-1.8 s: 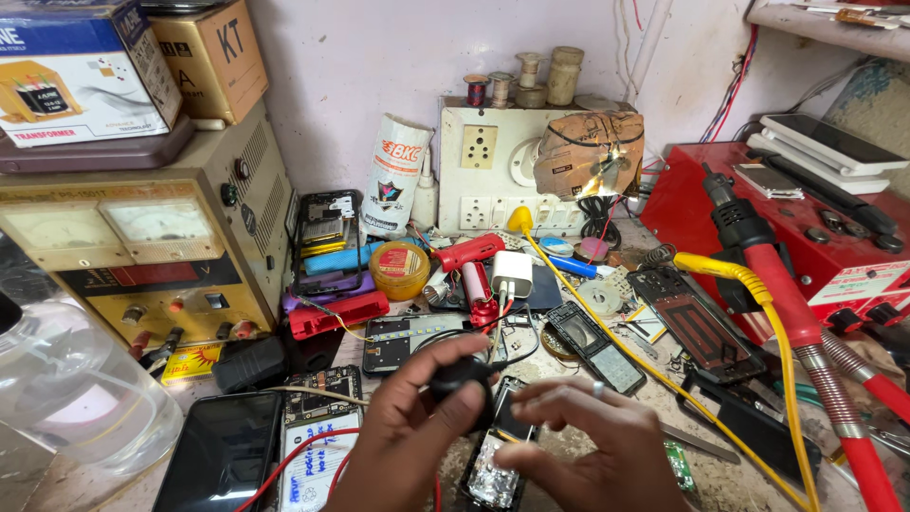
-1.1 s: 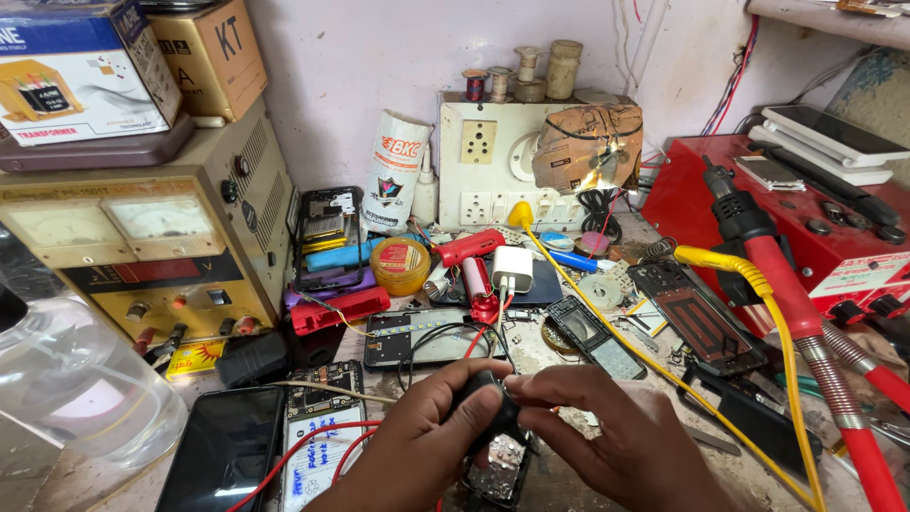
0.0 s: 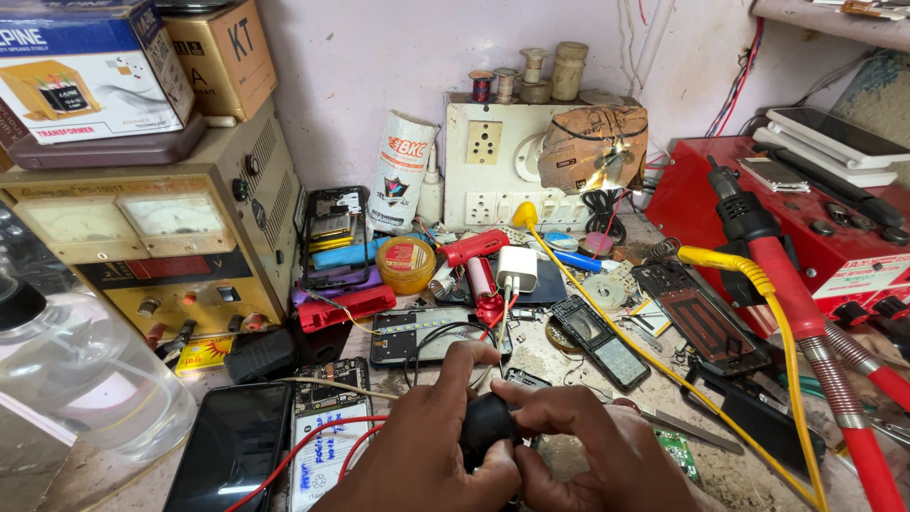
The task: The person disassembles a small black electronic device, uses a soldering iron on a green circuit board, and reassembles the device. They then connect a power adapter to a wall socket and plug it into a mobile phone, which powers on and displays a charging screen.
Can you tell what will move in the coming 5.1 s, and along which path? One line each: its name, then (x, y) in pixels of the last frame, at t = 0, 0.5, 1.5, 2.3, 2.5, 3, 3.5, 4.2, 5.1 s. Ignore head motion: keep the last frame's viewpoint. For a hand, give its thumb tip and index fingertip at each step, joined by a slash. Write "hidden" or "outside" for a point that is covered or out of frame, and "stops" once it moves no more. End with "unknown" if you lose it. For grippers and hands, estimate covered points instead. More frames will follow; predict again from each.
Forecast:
black charger casing: (486, 428) (490, 431) (494, 422) (454, 365) (454, 370) (451, 375) (454, 384) (460, 387) (455, 378)
metal tweezers: (685, 428) (685, 428) (685, 428) (639, 403) (660, 345) (545, 397) (547, 402) (547, 402) (539, 396)
left hand: (501, 456)/(492, 355) (503, 466)/(499, 348) (499, 456)/(499, 350) (477, 378)/(478, 355) (486, 390)/(477, 360) (485, 405)/(479, 358) (505, 414)/(480, 375) (505, 406)/(481, 383) (478, 370)/(480, 377)
right hand: (518, 455)/(532, 414) (522, 459)/(548, 418) (516, 443)/(541, 400) (650, 408)/(640, 377) (662, 338)/(638, 301) (528, 401)/(511, 372) (530, 409)/(515, 399) (514, 402)/(510, 392) (521, 402)/(517, 377)

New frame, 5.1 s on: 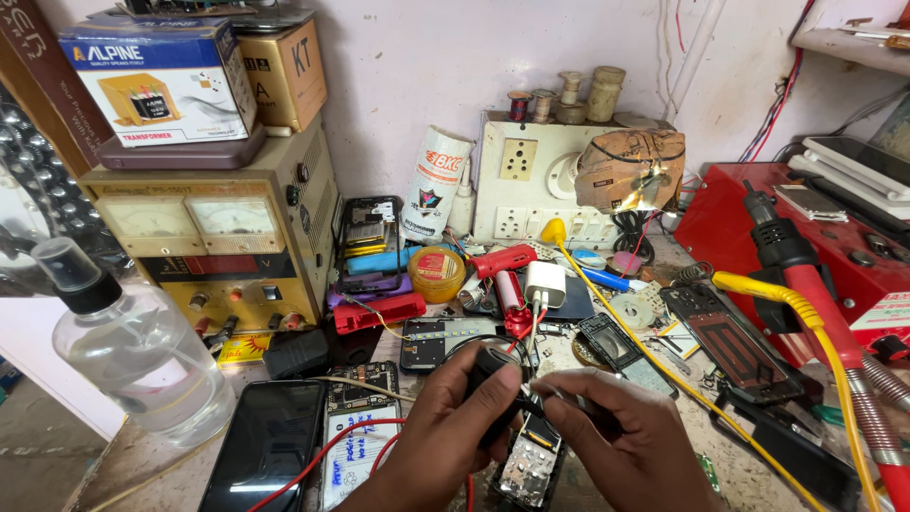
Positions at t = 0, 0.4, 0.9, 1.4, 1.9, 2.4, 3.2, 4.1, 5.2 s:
black charger casing: (493, 384) (520, 410) (519, 401) (505, 397) (510, 422) (504, 423) (487, 400) hidden hidden
small circuit board with orange and blue components: hidden hidden (530, 393) (517, 384) (530, 418) (530, 418) (562, 392) (543, 384) (520, 373)
metal tweezers: (580, 405) (597, 412) (694, 384) (599, 421) (637, 384) (595, 408) (645, 397) (646, 380) (722, 400)
left hand: (516, 378)/(516, 385) (557, 439)/(528, 379) (542, 428)/(541, 382) (538, 418)/(537, 375) (555, 458)/(534, 403) (529, 455)/(513, 366) (504, 433)/(491, 363) (543, 414)/(546, 347) (519, 406)/(530, 328)
right hand: (555, 413)/(550, 388) (549, 430)/(556, 382) (659, 385)/(678, 362) (555, 412)/(553, 378) (590, 381)/(583, 363) (540, 453)/(541, 387) (587, 377)/(588, 370) (596, 381)/(588, 368) (712, 415)/(698, 370)

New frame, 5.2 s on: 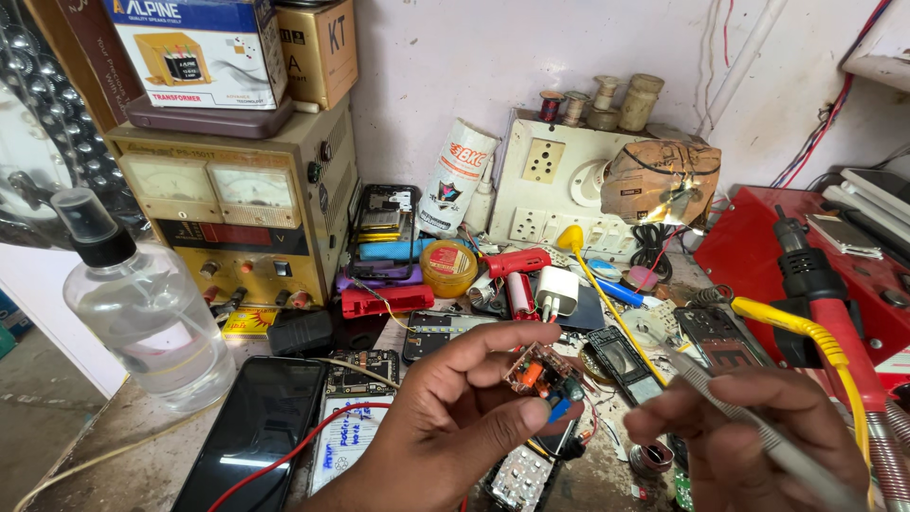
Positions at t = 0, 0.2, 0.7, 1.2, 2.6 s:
small circuit board with orange and blue components: (543, 378) (543, 378) (563, 424) (561, 403) (561, 393)
metal tweezers: (754, 430) (747, 418) (693, 426) stops
left hand: (539, 411)/(556, 334) (540, 412)/(557, 336) (547, 436)/(583, 391) (554, 432)/(580, 354) (545, 416)/(568, 338)
right hand: (737, 444)/(726, 397) (754, 426)/(727, 379) (630, 435)/(663, 425) (633, 434)/(660, 425) (632, 429)/(655, 422)

